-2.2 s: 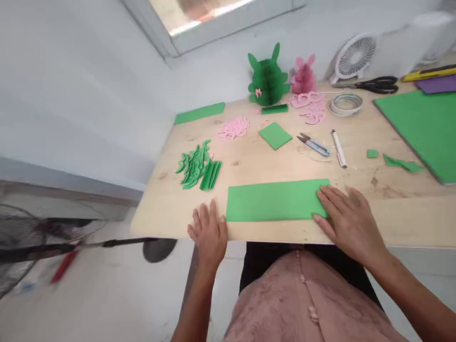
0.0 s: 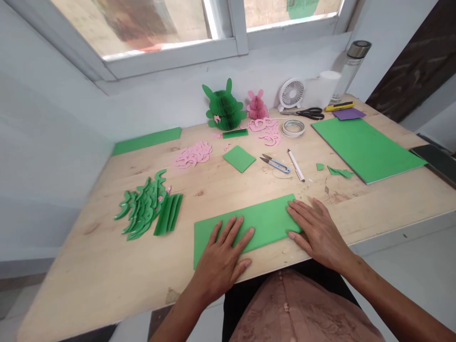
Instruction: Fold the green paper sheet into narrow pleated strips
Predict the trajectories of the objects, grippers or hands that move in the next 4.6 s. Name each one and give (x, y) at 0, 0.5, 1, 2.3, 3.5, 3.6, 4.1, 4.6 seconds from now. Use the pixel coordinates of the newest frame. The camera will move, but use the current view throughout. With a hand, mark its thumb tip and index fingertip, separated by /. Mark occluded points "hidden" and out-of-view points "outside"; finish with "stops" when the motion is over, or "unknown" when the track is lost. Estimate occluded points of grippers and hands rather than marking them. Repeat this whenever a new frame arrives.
right hand: (291, 232)/(286, 211) (292, 231)/(286, 211) (293, 232)/(287, 210) (249, 272)/(243, 252) (263, 263)/(249, 252) (268, 262)/(252, 251) (284, 256)/(271, 245) (303, 227)/(304, 201)

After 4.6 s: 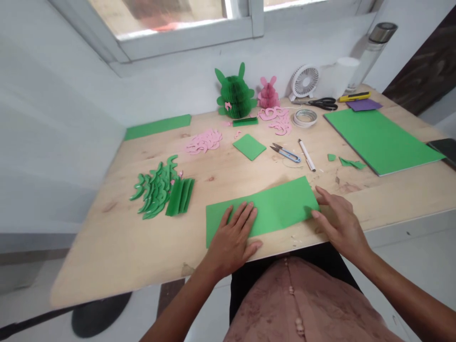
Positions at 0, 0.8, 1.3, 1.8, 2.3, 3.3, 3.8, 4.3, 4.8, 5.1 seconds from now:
right hand: (314, 212)/(316, 188) (320, 203)/(314, 194) (274, 233)/(268, 214) (285, 223)/(281, 205) (286, 223)/(282, 205) (289, 224)/(286, 207) stops

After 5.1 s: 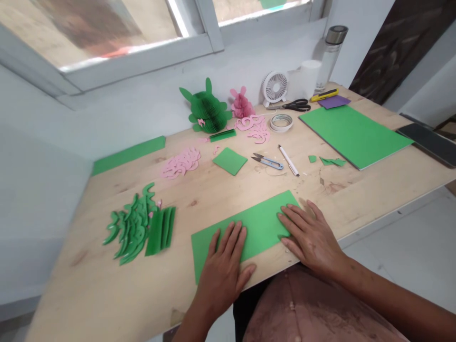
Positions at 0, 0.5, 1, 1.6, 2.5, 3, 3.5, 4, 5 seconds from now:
left hand: (251, 264)/(248, 232) (254, 263)/(255, 235) (260, 260)/(255, 230) (256, 239)/(251, 222) (260, 227)/(248, 213) (262, 233)/(252, 217) (272, 244)/(257, 220) stops
right hand: (283, 239)/(277, 218) (287, 238)/(280, 218) (288, 238)/(278, 217) (288, 237)/(279, 217) (289, 236)/(277, 217) (287, 237)/(277, 219) (288, 240)/(278, 221) (293, 244)/(282, 218) (304, 242)/(296, 210)

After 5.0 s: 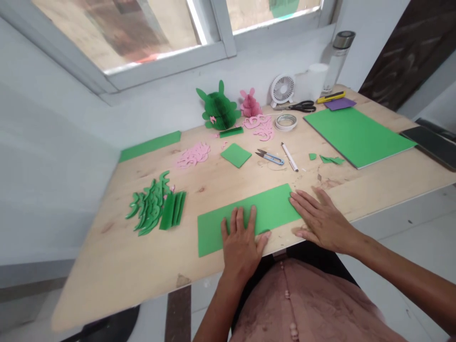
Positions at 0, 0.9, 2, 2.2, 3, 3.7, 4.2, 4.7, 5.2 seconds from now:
left hand: (264, 232)/(254, 209) (263, 232)/(254, 209) (264, 231)/(253, 209) (266, 231)/(254, 208) (263, 255)/(246, 228) (230, 266)/(221, 237) (230, 268)/(225, 239) (230, 266)/(225, 238) (228, 265)/(225, 238)
right hand: (296, 230)/(291, 200) (270, 253)/(264, 223) (290, 241)/(286, 208) (290, 240)/(285, 208) (291, 239)/(285, 208) (275, 249)/(266, 220) (240, 276)/(231, 245) (298, 250)/(291, 223) (273, 256)/(265, 227)

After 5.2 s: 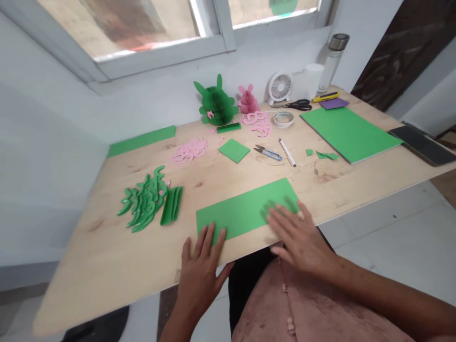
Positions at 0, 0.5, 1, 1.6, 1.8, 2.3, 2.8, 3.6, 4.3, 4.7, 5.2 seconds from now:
folded green paper sheet: (247, 211) (247, 211) (248, 210) (249, 212) (251, 211) (253, 211) (251, 212) (253, 210) (252, 210) (251, 211) (250, 223)
right hand: (274, 246)/(266, 218) (299, 242)/(293, 218) (287, 244)/(278, 219) (277, 242)/(268, 223) (264, 247)/(255, 226) (272, 249)/(265, 228) (304, 233)/(298, 212) (285, 239)/(277, 216) (285, 237)/(276, 216) (285, 237)/(276, 216) (289, 238)/(277, 226)

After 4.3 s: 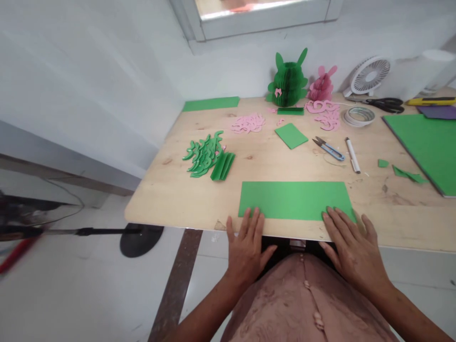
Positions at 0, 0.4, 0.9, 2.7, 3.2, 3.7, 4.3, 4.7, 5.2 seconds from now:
folded green paper sheet: (296, 200) (296, 201) (291, 211) (271, 218) (276, 202) (276, 200) (275, 198) (275, 196) (273, 192)
left hand: (275, 245)/(264, 216) (247, 240)/(241, 215) (238, 235)/(246, 221) unknown
right hand: (322, 240)/(324, 216) (323, 240)/(323, 216) (327, 243)/(319, 226) (281, 230)/(269, 215) (290, 222)/(286, 235) (289, 215)/(289, 229) (291, 217)/(294, 230) (291, 209)/(288, 211) (292, 221)/(291, 195)

